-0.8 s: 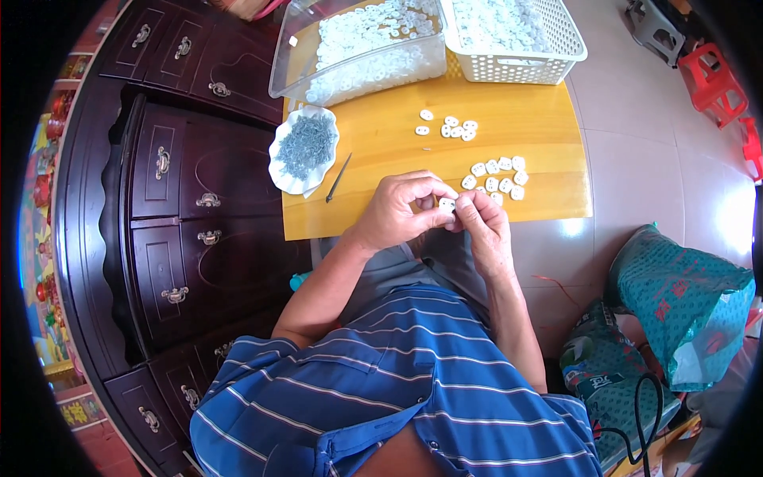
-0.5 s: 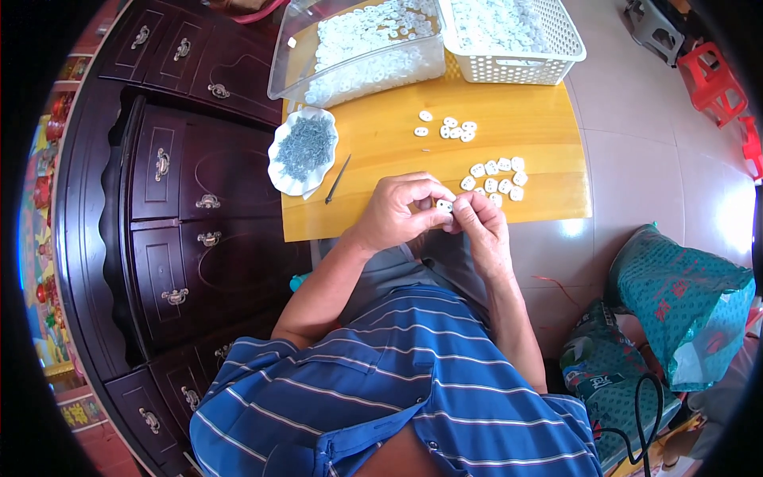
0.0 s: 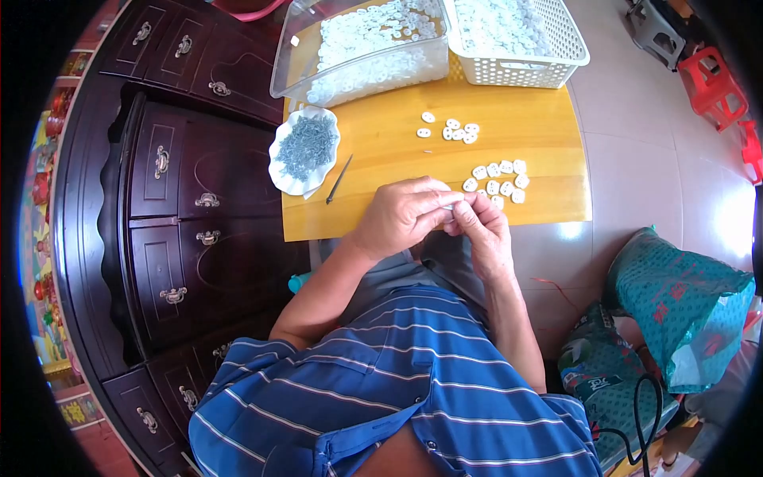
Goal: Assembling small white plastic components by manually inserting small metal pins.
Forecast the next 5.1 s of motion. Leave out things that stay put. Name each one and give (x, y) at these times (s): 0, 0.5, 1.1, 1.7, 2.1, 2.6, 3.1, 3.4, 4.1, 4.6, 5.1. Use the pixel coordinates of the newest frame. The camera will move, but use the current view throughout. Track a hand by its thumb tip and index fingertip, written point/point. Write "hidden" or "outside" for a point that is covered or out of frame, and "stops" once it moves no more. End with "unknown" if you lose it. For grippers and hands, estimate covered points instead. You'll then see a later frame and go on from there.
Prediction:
bunch of assembled white plastic components: (498, 181) (498, 181) (498, 181) (498, 181) (509, 184) (522, 178) (510, 243) (528, 244) (570, 128) (585, 40) hidden
left hand: (446, 210)/(458, 198) (436, 200)/(448, 186) (460, 219)/(474, 200) (476, 245)/(484, 207) (489, 239)/(503, 200) (487, 278)/(509, 247) (531, 211)/(542, 168) (533, 230)/(544, 195) (518, 287)/(538, 268) (461, 264)/(469, 229) (471, 294)/(475, 285)
right hand: (461, 204)/(452, 209) (460, 200)/(455, 202) (490, 199)/(466, 198) (511, 225)/(492, 215) (515, 229)/(501, 220) (522, 224)/(502, 213) (530, 226)/(518, 216) (541, 220)/(525, 207) (537, 249)/(527, 237) (594, 30)/(566, 20) outside

